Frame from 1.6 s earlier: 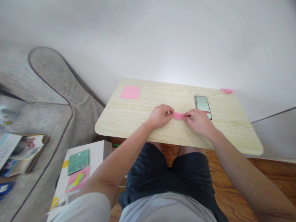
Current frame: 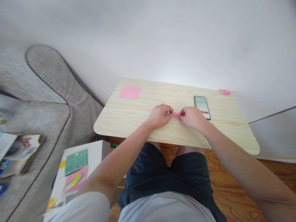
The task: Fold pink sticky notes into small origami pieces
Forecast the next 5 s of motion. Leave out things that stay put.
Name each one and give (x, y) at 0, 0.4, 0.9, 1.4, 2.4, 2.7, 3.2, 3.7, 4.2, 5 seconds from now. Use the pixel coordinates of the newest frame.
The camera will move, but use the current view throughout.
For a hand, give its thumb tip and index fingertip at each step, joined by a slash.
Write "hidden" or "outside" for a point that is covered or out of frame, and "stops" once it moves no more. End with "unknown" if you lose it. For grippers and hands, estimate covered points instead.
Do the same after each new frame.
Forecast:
right hand: (181, 115)/(181, 116) (183, 115)/(181, 117) (186, 118)/(182, 116) (183, 118)/(181, 119) (182, 117)/(181, 117) (185, 116)/(182, 111) (180, 114)/(178, 115) (184, 109)/(180, 110) (177, 115)/(179, 119) (182, 115)/(180, 116)

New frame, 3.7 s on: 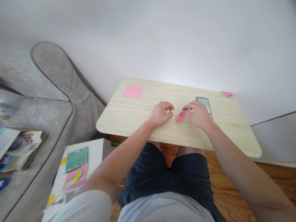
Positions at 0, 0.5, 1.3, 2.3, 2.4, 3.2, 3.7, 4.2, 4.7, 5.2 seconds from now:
left hand: (169, 113)/(173, 111) (172, 115)/(175, 111) (173, 117)/(175, 116) (173, 117)/(175, 117) (173, 117)/(175, 117) (172, 115)/(174, 116) (172, 115)/(174, 115) (169, 115)/(177, 111) (166, 111)/(171, 111) (167, 111)/(170, 110)
right hand: (186, 110)/(182, 111) (179, 115)/(182, 119) (184, 116)/(182, 117) (183, 117)/(182, 118) (183, 116)/(183, 117) (189, 118)/(186, 118) (189, 117)/(186, 117) (193, 118)/(190, 110) (190, 115)/(189, 113) (189, 114)/(186, 114)

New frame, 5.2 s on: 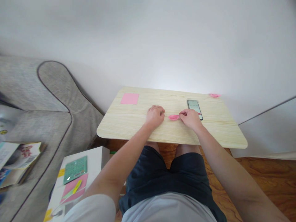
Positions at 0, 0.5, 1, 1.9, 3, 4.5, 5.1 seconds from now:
pink folded paper origami piece: (174, 117) (188, 111) (210, 102) (217, 97) stops
left hand: (161, 113)/(164, 113) (162, 113)/(165, 113) (162, 112)/(165, 112) (163, 111)/(165, 111) (163, 112)/(165, 111) (134, 103)/(132, 101) (135, 104)/(132, 101)
right hand: (181, 115)/(179, 115) (195, 110)/(193, 111) (215, 103)/(216, 103) (219, 99)/(221, 96) (227, 96)/(227, 95) (173, 118)/(172, 118) (173, 118)/(172, 118)

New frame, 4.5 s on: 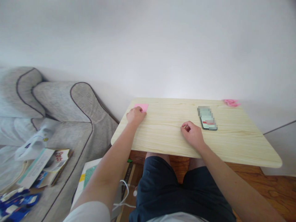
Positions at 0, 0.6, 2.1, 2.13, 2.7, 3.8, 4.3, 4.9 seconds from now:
left hand: (145, 113)/(142, 111) (146, 114)/(143, 111) (140, 108)/(141, 104) (140, 108)/(141, 104) (142, 108)/(140, 103) (143, 108)/(141, 106) stops

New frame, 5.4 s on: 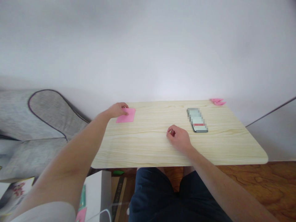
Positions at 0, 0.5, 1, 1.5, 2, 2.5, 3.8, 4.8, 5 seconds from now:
pink sticky note sheet: (126, 115) (130, 116) (175, 139) (173, 145) (174, 150) stops
left hand: (128, 114)/(128, 109) (129, 110)/(128, 110) (174, 146)/(175, 147) (170, 153)/(170, 152) (167, 155)/(165, 144) (165, 155)/(164, 144) (165, 153)/(162, 146) (165, 156)/(168, 151) (165, 155)/(168, 151)
right hand: (170, 134)/(169, 133) (170, 133)/(169, 133) (182, 142)/(178, 140) (184, 151)/(182, 150) (180, 148)/(181, 148) (178, 148)/(181, 149) stops

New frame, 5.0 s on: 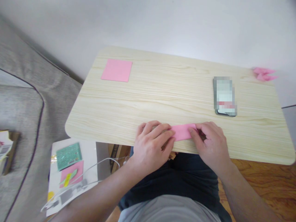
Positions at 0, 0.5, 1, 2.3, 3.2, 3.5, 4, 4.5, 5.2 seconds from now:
pink sticky note sheet: (183, 132) (182, 132) (184, 134) (182, 141) (185, 143) (185, 140) (184, 139) stops
left hand: (172, 139)/(176, 134) (173, 139)/(179, 135) (176, 141)/(179, 138) (169, 156)/(175, 150) (180, 148)/(183, 136) (180, 146)/(182, 133) (180, 142)/(179, 134) (180, 141)/(178, 137) (179, 141)/(177, 138)
right hand: (191, 130)/(193, 131) (190, 130)/(194, 128) (193, 141)/(192, 135) (189, 160)/(192, 145) (195, 148)/(193, 144) (194, 144)/(195, 131) (191, 142)/(191, 138) (189, 140)/(189, 140) (190, 140)/(189, 141)

